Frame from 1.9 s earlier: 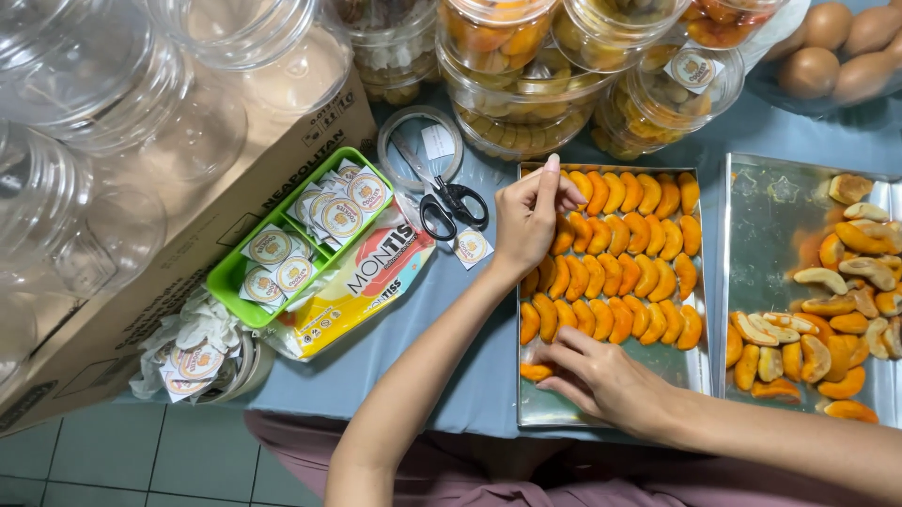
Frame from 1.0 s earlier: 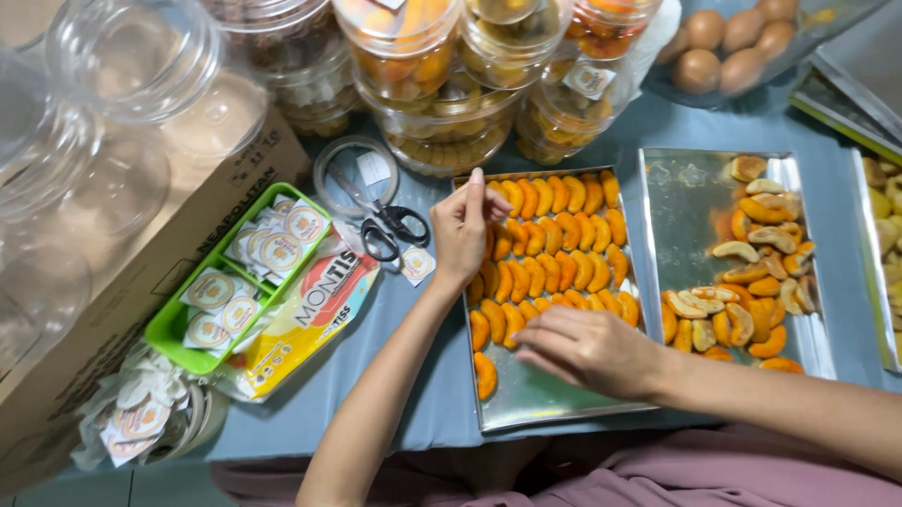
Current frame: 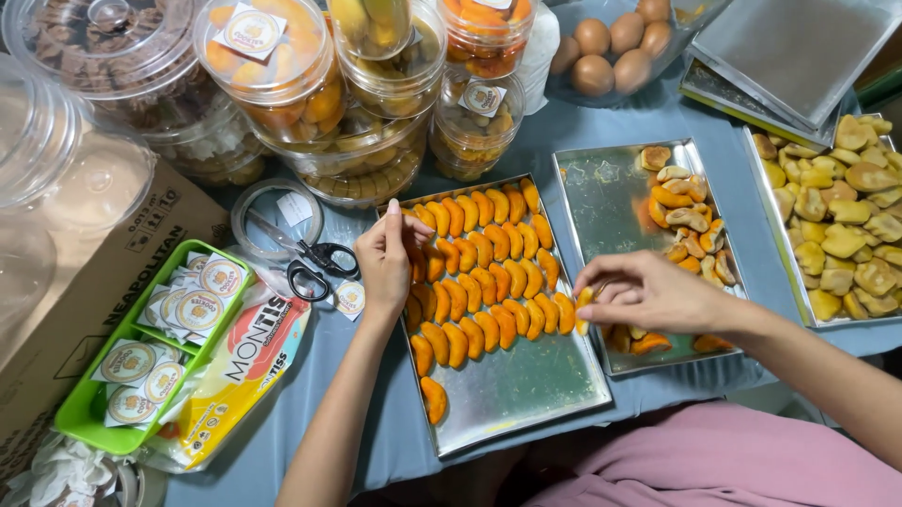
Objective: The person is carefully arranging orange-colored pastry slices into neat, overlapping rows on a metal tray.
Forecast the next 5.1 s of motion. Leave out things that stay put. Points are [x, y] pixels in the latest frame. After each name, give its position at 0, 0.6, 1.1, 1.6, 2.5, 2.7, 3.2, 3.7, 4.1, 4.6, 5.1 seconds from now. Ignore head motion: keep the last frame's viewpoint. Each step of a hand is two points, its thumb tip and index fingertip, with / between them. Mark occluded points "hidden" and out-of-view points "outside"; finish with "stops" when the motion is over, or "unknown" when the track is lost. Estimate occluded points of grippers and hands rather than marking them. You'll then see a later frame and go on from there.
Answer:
orange crescent pastry: [582, 308] [464, 385] [451, 385] [446, 389] stops
orange crescent pastry: hidden hidden hidden hidden [648, 233] [590, 296] [511, 379] [463, 390] stops
right hand: [583, 321]/[576, 309] [473, 422]/[479, 409] [455, 404]/[452, 396] [454, 410]/[449, 386] [639, 245]/[647, 231] [592, 308]/[592, 299] [509, 398]/[536, 395] [467, 411]/[478, 407] [463, 411]/[474, 403] [615, 230]/[618, 227] [636, 213]/[645, 205]

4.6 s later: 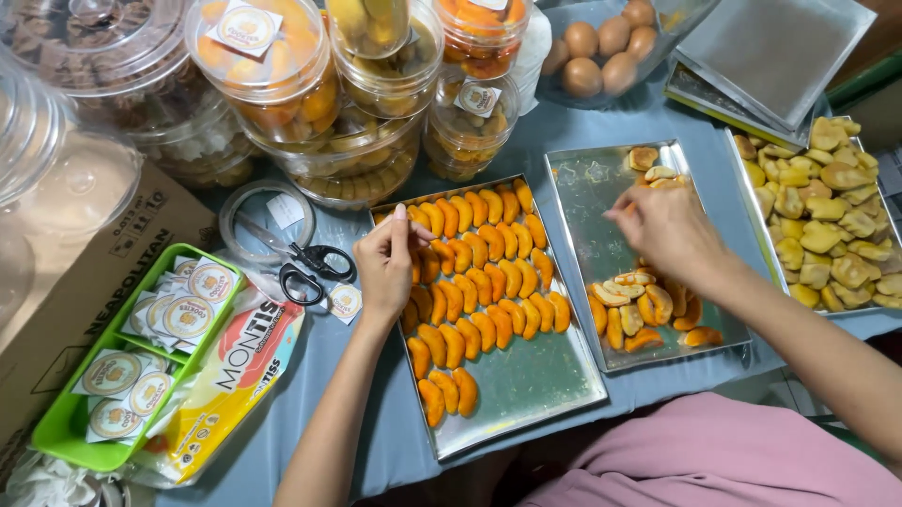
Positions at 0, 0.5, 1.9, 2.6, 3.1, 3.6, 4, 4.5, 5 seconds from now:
orange crescent pastry: hidden [640, 200] [479, 380] stops
orange crescent pastry: hidden hidden hidden [646, 210] [598, 240] [507, 373] [495, 372] stops
right hand: [614, 225]/[617, 222] [633, 208]/[641, 201] [502, 400]/[487, 393] [633, 225]/[655, 196] [598, 245]/[599, 237] [510, 377]/[506, 359] [514, 369]/[502, 358] [505, 377]/[497, 358] [649, 189]/[646, 170]

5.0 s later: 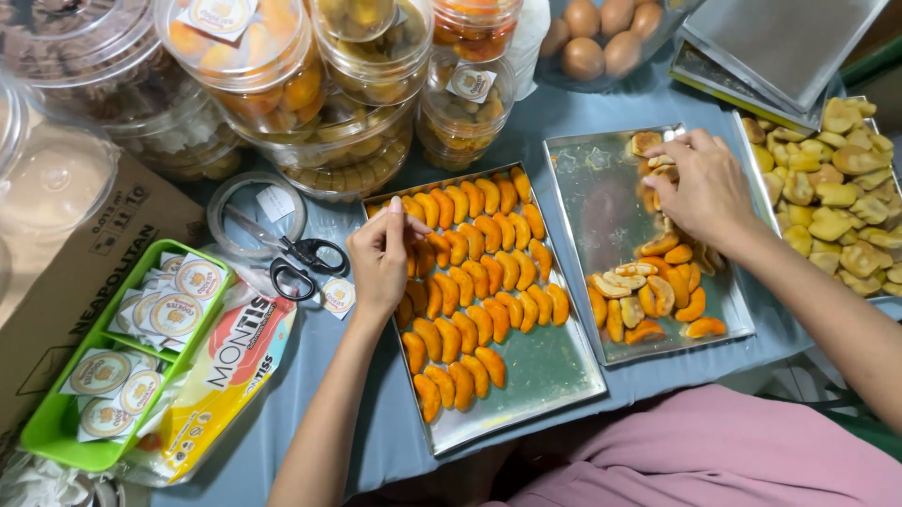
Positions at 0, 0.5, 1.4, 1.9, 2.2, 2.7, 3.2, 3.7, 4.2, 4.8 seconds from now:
orange crescent pastry: hidden [622, 197] [519, 358] [511, 366] stops
orange crescent pastry: hidden hidden hidden hidden hidden hidden [641, 206] [534, 358] [525, 356] [524, 354]
right hand: [650, 176]/[648, 156] [621, 215]/[630, 199] [544, 358]/[533, 358] [532, 370]/[520, 363] [528, 371]/[519, 363] [635, 190]/[658, 187] [628, 207]/[635, 177] [527, 361]/[521, 348] [540, 367]/[529, 347] [568, 266]/[566, 259]

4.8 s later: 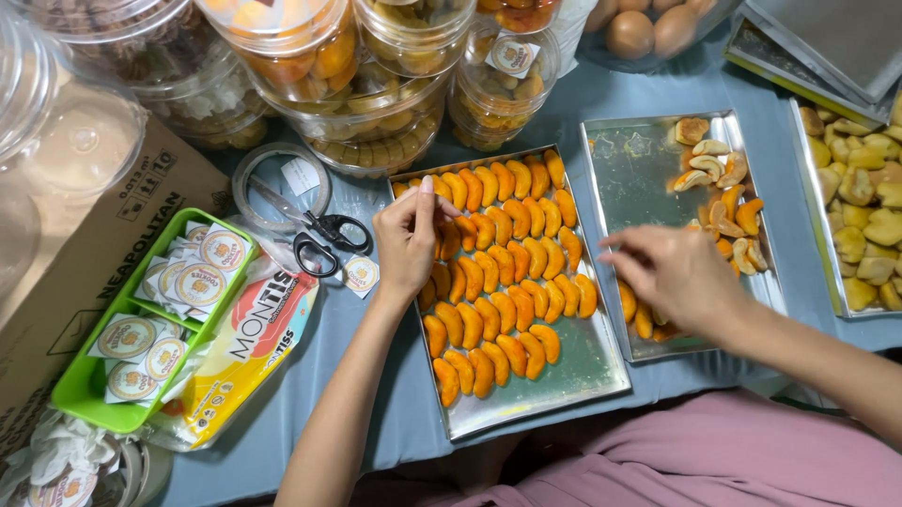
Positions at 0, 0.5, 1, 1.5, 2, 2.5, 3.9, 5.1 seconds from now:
orange crescent pastry: hidden [677, 191] [590, 331] [567, 346] stops
orange crescent pastry: hidden hidden hidden hidden hidden [706, 168] [580, 344] [579, 338]
right hand: [602, 254]/[599, 247] [665, 202]/[681, 198] [607, 336]/[596, 327] [584, 370]/[576, 358] [577, 360]/[572, 348] [693, 176]/[700, 158] [582, 355]/[594, 347] [698, 173]/[697, 161]

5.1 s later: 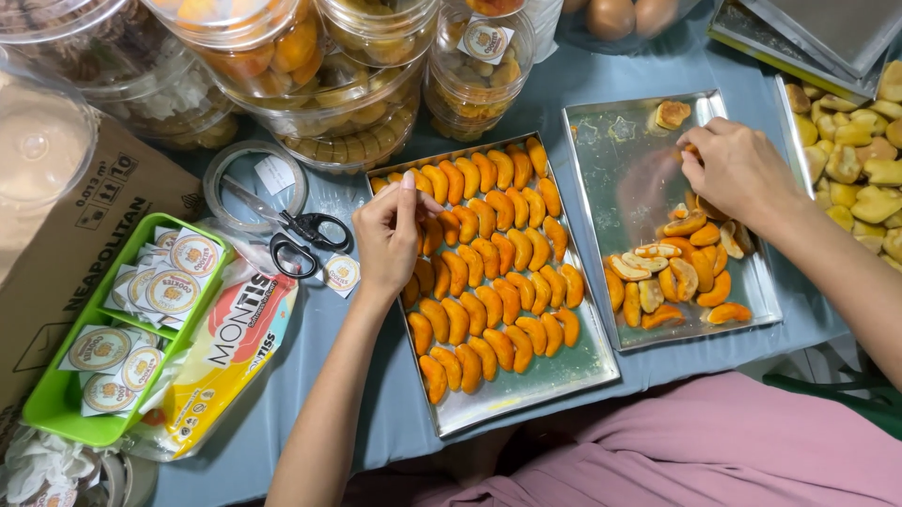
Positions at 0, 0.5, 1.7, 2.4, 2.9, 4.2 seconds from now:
orange crescent pastry: [691, 152] [617, 259] [588, 327] [593, 344] [596, 350] [587, 331]
right hand: [686, 155]/[685, 143] [616, 266]/[612, 262] [606, 329]/[598, 319] [590, 377]/[596, 336] [596, 362]/[596, 345] [664, 223]/[673, 206]

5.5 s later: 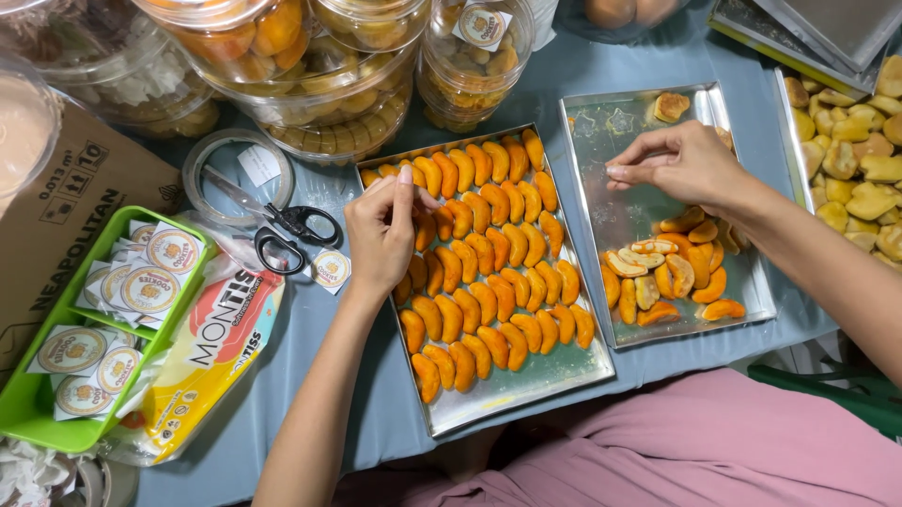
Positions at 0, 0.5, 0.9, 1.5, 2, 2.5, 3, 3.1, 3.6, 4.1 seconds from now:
small orange pastry crumb: [612, 175] [578, 119] [573, 108] stops
orange crescent pastry: [624, 265] [624, 265] [624, 265] [624, 265] [624, 265] [621, 264] [618, 253] [620, 243] [587, 252] [477, 399]
right hand: [614, 180]/[611, 170] [579, 117]/[579, 114] [591, 122]/[580, 109] [576, 111]/[573, 104] [616, 240]/[617, 238] [624, 279]/[609, 248] [628, 244]/[592, 238] [633, 237]/[593, 234] [600, 264]/[575, 251] [491, 406]/[484, 395]

